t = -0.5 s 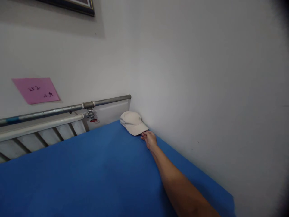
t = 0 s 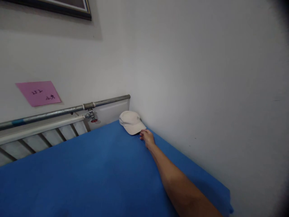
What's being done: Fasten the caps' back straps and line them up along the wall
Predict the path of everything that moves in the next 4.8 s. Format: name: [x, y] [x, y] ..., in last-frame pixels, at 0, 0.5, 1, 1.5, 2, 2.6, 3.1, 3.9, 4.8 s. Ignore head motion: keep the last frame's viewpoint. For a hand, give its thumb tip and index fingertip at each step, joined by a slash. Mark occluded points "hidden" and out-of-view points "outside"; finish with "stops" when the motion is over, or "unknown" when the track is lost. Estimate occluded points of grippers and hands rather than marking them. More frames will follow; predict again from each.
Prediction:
navy baseball cap: hidden hidden hidden hidden [82, 182] [94, 198] [89, 202] outside outside
right hand: [140, 129]/[140, 129] [132, 147]/[130, 147] [122, 161]/[122, 161] [122, 164]/[122, 163] [120, 162]/[119, 156] [120, 169]/[116, 160] [115, 171]/[114, 167] [107, 196]/[94, 192] outside

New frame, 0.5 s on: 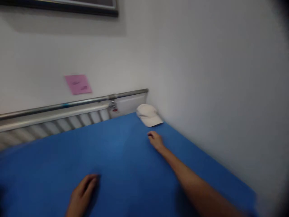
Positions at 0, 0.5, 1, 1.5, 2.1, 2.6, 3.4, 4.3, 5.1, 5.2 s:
navy baseball cap: hidden outside outside [115, 149] [122, 163] [119, 165] [104, 174] [84, 189] [85, 193] [86, 193]
left hand: [100, 178]/[101, 178] [2, 215]/outside outside [81, 171]/[85, 164] [88, 174]/[90, 167] [85, 172]/[89, 166] [117, 207]/[123, 197] [86, 188]/[88, 186] [96, 193]/[97, 200] [93, 191]/[93, 199]
right hand: [150, 136]/[148, 136] [141, 146]/[140, 145] [141, 148]/[140, 147] [140, 145]/[139, 141] [140, 150]/[137, 143] [136, 151]/[135, 147] [131, 165]/[123, 159] [103, 174]/[104, 170] [90, 193]/[88, 183] [94, 188]/[91, 191]

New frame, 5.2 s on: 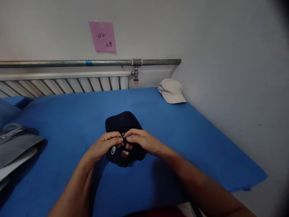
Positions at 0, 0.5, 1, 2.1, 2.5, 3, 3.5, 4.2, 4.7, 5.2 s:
left hand: [124, 139]/[123, 145] [115, 145]/[119, 142] [116, 140]/[116, 138] [118, 138]/[117, 136] [118, 138]/[117, 137] [119, 138]/[118, 138] [119, 137]/[118, 137] [121, 142]/[119, 141] [123, 141]/[121, 143] [122, 132]/[122, 138]
right hand: [126, 138]/[122, 139] [163, 106]/[161, 111] [180, 111]/[176, 116] [127, 135]/[129, 137] [127, 136]/[129, 137] [126, 138]/[127, 139] [126, 138]/[126, 137] [127, 140]/[126, 134] [127, 141]/[127, 137] [123, 147]/[121, 141]

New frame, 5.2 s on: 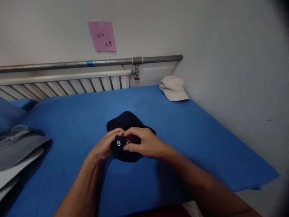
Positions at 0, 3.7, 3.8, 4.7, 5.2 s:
right hand: [125, 147]/[123, 141] [134, 137]/[133, 133] [135, 135]/[134, 131] [134, 142]/[130, 134] [132, 142]/[131, 136]

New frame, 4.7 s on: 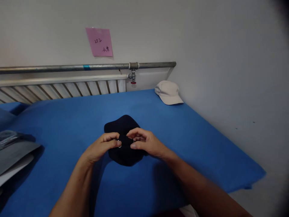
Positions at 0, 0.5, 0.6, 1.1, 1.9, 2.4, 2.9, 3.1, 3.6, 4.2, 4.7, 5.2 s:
left hand: [122, 142]/[122, 144] [122, 138]/[120, 143] [124, 141]/[118, 147] [124, 147]/[116, 151] [123, 152]/[125, 143] [123, 156]/[127, 147] [122, 158]/[127, 155] [121, 152]/[127, 150] [123, 143]/[125, 132] [126, 143]/[126, 133] stops
right hand: [131, 145]/[128, 137] [129, 145]/[129, 139] [128, 145]/[129, 140] [127, 146]/[130, 142] [126, 148]/[124, 147] [126, 149]/[124, 147] [126, 150]/[128, 149] [127, 148]/[129, 145] [130, 142]/[130, 142] [133, 143]/[134, 146] [132, 143]/[133, 146] [134, 141]/[132, 139]

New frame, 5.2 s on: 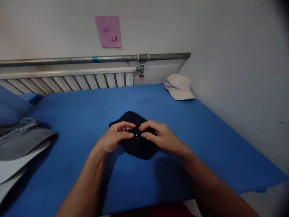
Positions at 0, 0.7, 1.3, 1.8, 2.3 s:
left hand: [135, 136]/[136, 126] [134, 137]/[135, 129] [133, 137]/[135, 133] [129, 140]/[134, 141] [140, 146]/[135, 149]
right hand: [143, 134]/[141, 132] [140, 136]/[138, 134] [145, 138]/[141, 136] [151, 134]/[150, 134] [146, 140]/[144, 140]

